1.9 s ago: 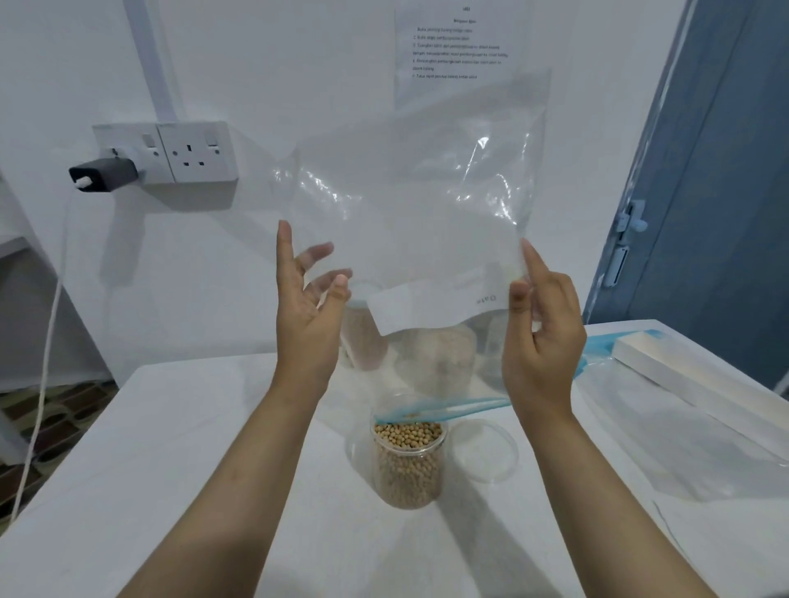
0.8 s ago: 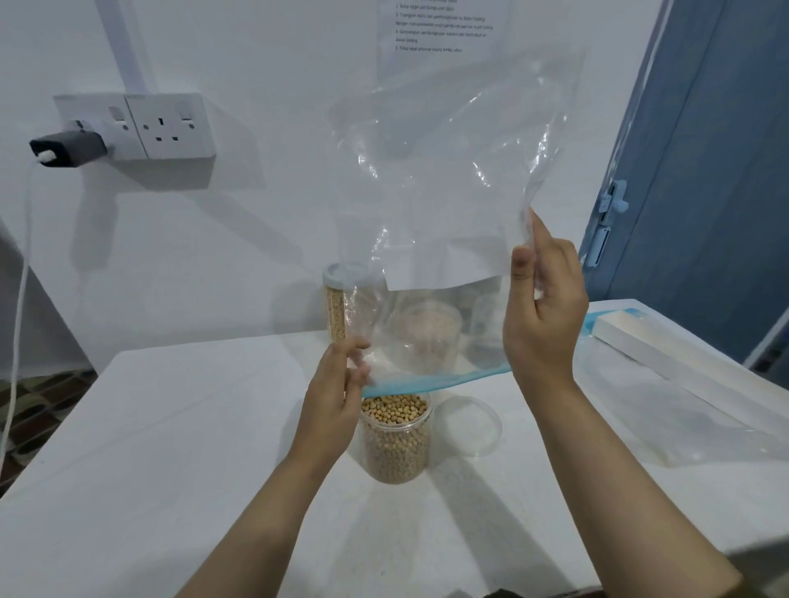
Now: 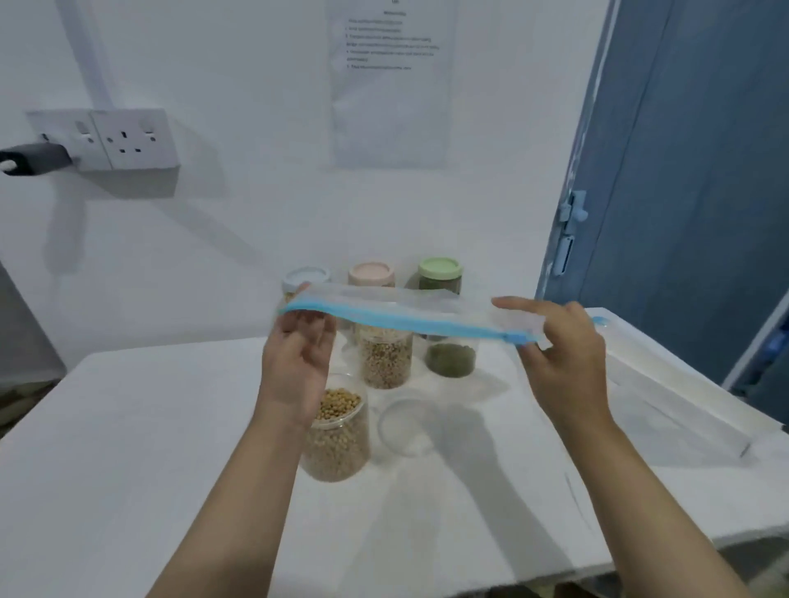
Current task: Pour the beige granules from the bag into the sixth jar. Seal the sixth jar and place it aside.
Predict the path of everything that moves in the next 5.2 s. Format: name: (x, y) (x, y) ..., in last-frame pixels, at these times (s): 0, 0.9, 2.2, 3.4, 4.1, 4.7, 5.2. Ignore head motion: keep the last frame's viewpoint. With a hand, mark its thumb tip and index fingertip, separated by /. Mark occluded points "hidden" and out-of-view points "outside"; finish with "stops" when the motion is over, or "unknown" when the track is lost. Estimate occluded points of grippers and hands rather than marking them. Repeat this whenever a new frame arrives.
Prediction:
clear zip bag with blue seal: (417, 314) (522, 420) (543, 398) (551, 419) (596, 403) stops
long white cardboard tray: (672, 385) (664, 372) (655, 309) (597, 387) (597, 355) stops
clear round lid: (412, 427) (412, 427) (412, 427) (412, 427) (412, 427) (408, 420) (398, 385)
left hand: (320, 320)/(312, 292) (497, 363)/(485, 325) (529, 334)/(502, 323) (571, 384)/(530, 370) (546, 338)/(511, 327) (335, 394)/(303, 376) (299, 373)/(293, 363)
right hand: (504, 323)/(496, 306) (619, 373)/(627, 339) (650, 309)/(633, 282) (620, 375)/(604, 351) (586, 338)/(562, 324) (397, 443)/(402, 404) (394, 371)/(405, 334)

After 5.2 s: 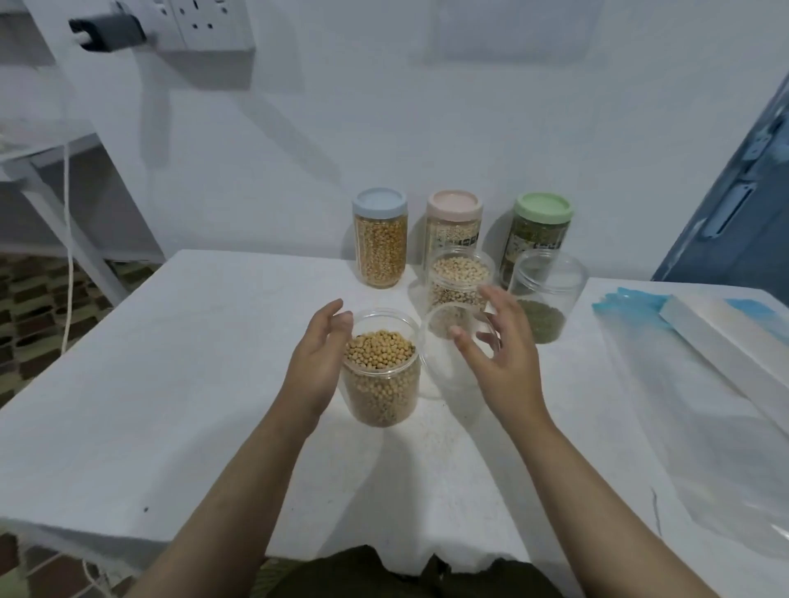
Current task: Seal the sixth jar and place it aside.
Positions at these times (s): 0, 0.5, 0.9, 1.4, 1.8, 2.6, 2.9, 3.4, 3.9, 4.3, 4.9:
clear round lid: (457, 344) (381, 333) (377, 336) (373, 337) (378, 338) (373, 341) stops
left hand: (347, 310)/(345, 296) (362, 320)/(359, 305) (341, 322)/(352, 305) (367, 346)/(353, 314) (336, 327)/(346, 312) (352, 342)/(347, 313) (332, 329)/(336, 309) (346, 337)/(344, 312) (353, 344)/(347, 324) (350, 340)/(345, 317) (360, 349)/(342, 313)
right hand: (455, 328)/(478, 286) (397, 306)/(401, 295) (408, 316)/(396, 312) (410, 313)/(387, 307) (403, 321)/(398, 309) (417, 309)/(386, 310) (413, 315)/(402, 314) (416, 317)/(402, 311) (410, 313)/(395, 313) (415, 316)/(407, 321) (413, 320)/(399, 311)

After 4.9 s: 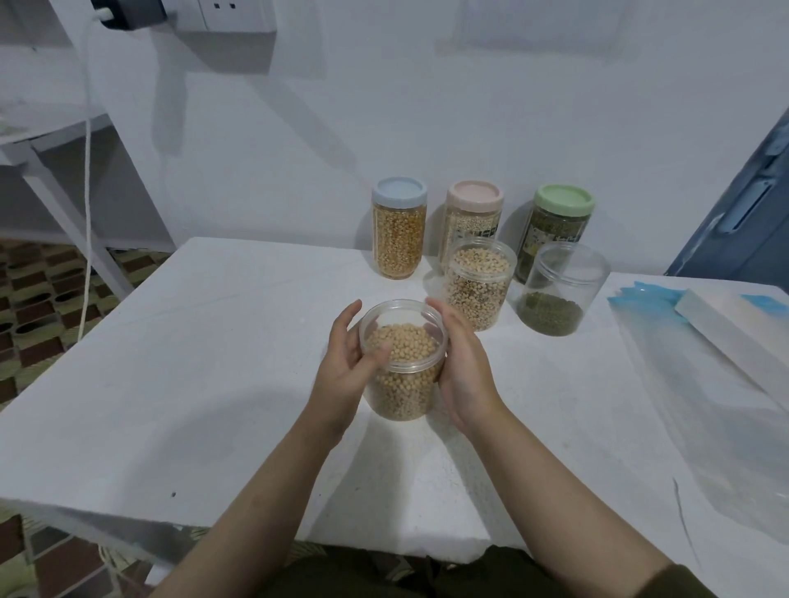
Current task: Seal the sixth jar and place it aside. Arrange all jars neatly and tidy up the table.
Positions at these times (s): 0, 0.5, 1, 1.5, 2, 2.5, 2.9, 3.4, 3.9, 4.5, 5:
clear jar of beige soybeans: (403, 364) (398, 352) (395, 290) (403, 268) (403, 268) (403, 268) (403, 268) (403, 268) (407, 280) (403, 259) (398, 262)
clear round lid: (402, 333) (398, 320) (396, 262) (403, 251) (403, 251) (403, 251) (403, 251) (403, 251) (407, 255) (404, 233) (400, 237)
clear jar of pale speckled beans: (478, 284) (478, 284) (478, 284) (478, 284) (478, 284) (478, 284) (478, 284) (478, 284) (478, 279) (472, 266) (474, 265)
tall jar with blue lid: (399, 227) (399, 227) (399, 227) (403, 219) (405, 212) (401, 207) stops
left hand: (389, 339)/(369, 302) (366, 308)/(373, 288) (367, 249)/(369, 233) (403, 218)/(409, 182) (408, 205)/(409, 174) (493, 196)/(497, 166) (479, 213)/(482, 184) (484, 206)/(482, 179) (420, 264)/(406, 261) (423, 237)/(415, 234) (487, 263)/(484, 240)
right hand: (440, 311)/(426, 302) (427, 304)/(421, 293) (424, 251)/(428, 230) (470, 219)/(464, 191) (479, 208)/(466, 181) (543, 197)/(550, 180) (563, 213)/(550, 194) (528, 215)/(525, 188) (464, 285)/(466, 260) (462, 274)/(466, 248) (546, 282)/(552, 253)

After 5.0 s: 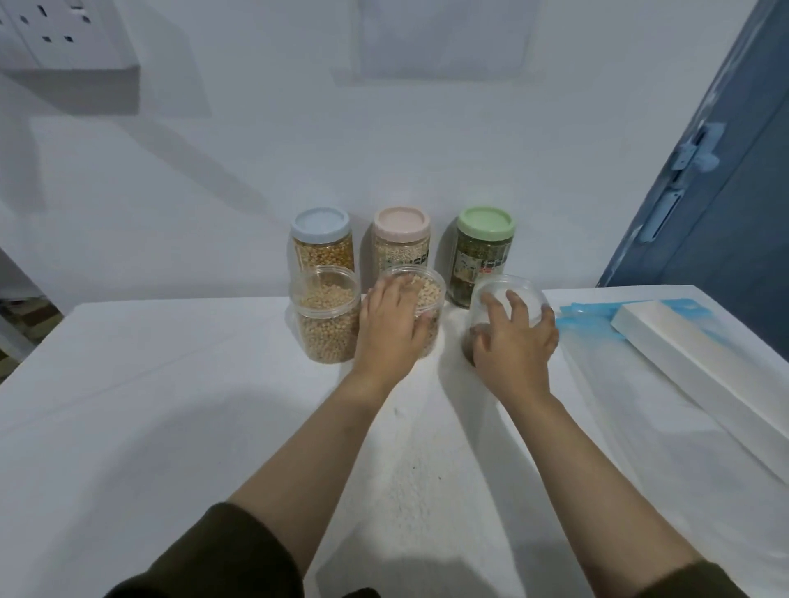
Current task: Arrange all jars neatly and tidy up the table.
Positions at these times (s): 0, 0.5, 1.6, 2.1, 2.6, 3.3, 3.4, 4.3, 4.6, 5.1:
clear zip bag with blue seal: (666, 413) (666, 413) (666, 413) (672, 422) (664, 413) (613, 409) (621, 410) (618, 403) (624, 408) (614, 395)
spare clear zip bags with blue seals: (688, 401) (688, 401) (688, 401) (673, 405) (658, 397) (607, 399) (611, 400) (603, 393) (610, 398) (602, 385)
long white cardboard tray: (713, 380) (713, 380) (713, 380) (723, 387) (746, 383) outside stops
clear jar of green grains: (505, 321) (484, 309) stops
left hand: (423, 311)/(417, 283) (412, 312)/(412, 290) (638, 414)/(589, 380) (708, 435)/(654, 384) (688, 420)/(666, 381) (600, 413)/(555, 382) (600, 426)/(565, 375) (605, 455)/(588, 435) (581, 440)/(576, 423) (592, 459)/(594, 431)
right hand: (486, 325)/(488, 292) (485, 315)/(469, 288) (714, 408)/(716, 365) (771, 430)/(742, 384) (779, 418)/(755, 373) (772, 417)/(745, 373) (736, 453)/(689, 412) (734, 443)/(676, 398) (724, 570)/(671, 449) (721, 473)/(691, 420)

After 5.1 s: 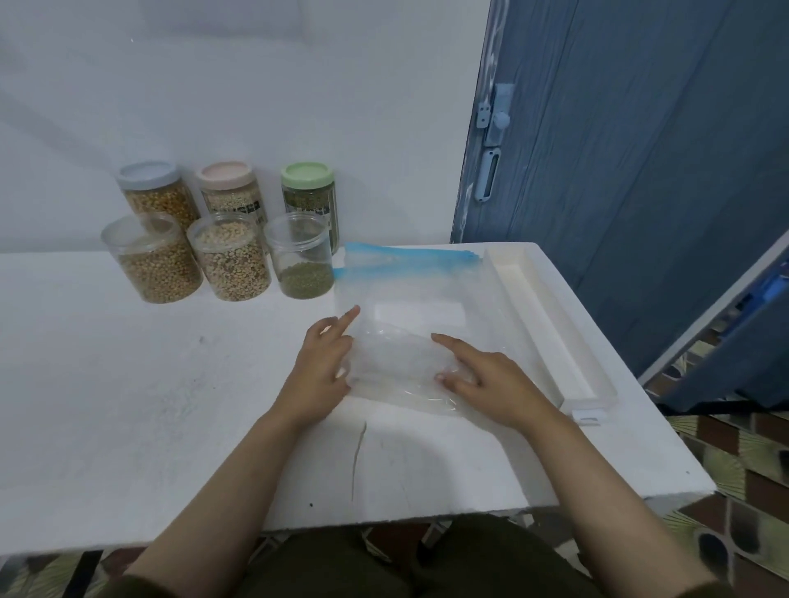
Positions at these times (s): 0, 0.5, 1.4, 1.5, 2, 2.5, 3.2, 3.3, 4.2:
clear zip bag with blue seal: (413, 328) (416, 286) (411, 297) (410, 299) (414, 336) (413, 338) (415, 335) (415, 333) (405, 321)
spare clear zip bags with blue seals: (419, 324) (421, 286) (413, 293) (412, 295) (417, 331) (415, 336) (418, 332) (417, 331) (407, 320)
left hand: (355, 373)/(360, 349) (340, 285)/(327, 315) (362, 300)/(327, 274) (361, 302)/(326, 278) (357, 345)/(322, 332) (382, 328)/(377, 297) (381, 331)/(374, 295) (377, 340)/(372, 310) (356, 302)/(361, 281)
right hand: (438, 374)/(432, 335) (473, 293)/(485, 245) (440, 313)/(443, 291) (439, 314)/(442, 293) (448, 358)/(449, 331) (431, 332)/(421, 304) (424, 337)/(421, 307) (416, 373)/(412, 345) (426, 306)/(422, 288)

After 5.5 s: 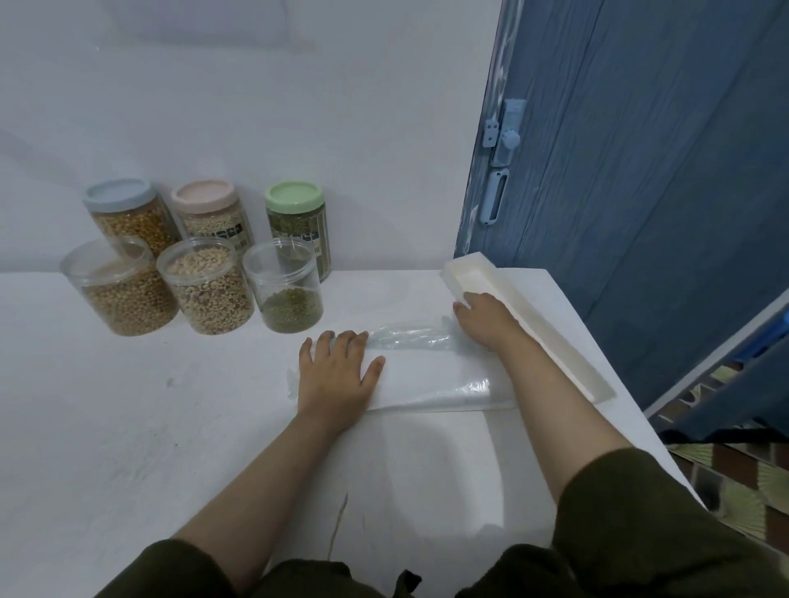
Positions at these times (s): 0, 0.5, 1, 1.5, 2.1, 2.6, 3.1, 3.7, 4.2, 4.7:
clear zip bag with blue seal: (407, 367) (400, 373) (398, 383) (399, 392) (421, 325) (420, 294) (415, 310) (425, 309) (417, 295) (416, 269)
spare clear zip bags with blue seals: (411, 367) (404, 373) (401, 383) (402, 392) (424, 325) (423, 294) (417, 310) (427, 309) (419, 294) (418, 269)
long white cardboard tray: (528, 327) (426, 309) (430, 315) (430, 315) (430, 315) (430, 315) (430, 315) (433, 320) (422, 311) (418, 285)
left hand: (376, 359)/(358, 346) (382, 358)/(355, 336) (377, 359)/(359, 350) (377, 360)/(350, 365) (389, 306)/(363, 260) (394, 281)/(377, 259) (388, 288)/(378, 281) (398, 318)/(383, 305) (392, 328)/(376, 302) (382, 300)/(369, 295)
right hand: (458, 302)/(465, 298) (402, 326)/(389, 317) (400, 344)/(417, 352) (385, 367)/(423, 372) (398, 319)/(428, 225) (411, 293)/(428, 231) (420, 293)/(427, 245) (448, 303)/(452, 266) (442, 326)/(444, 282) (444, 283)/(437, 261)

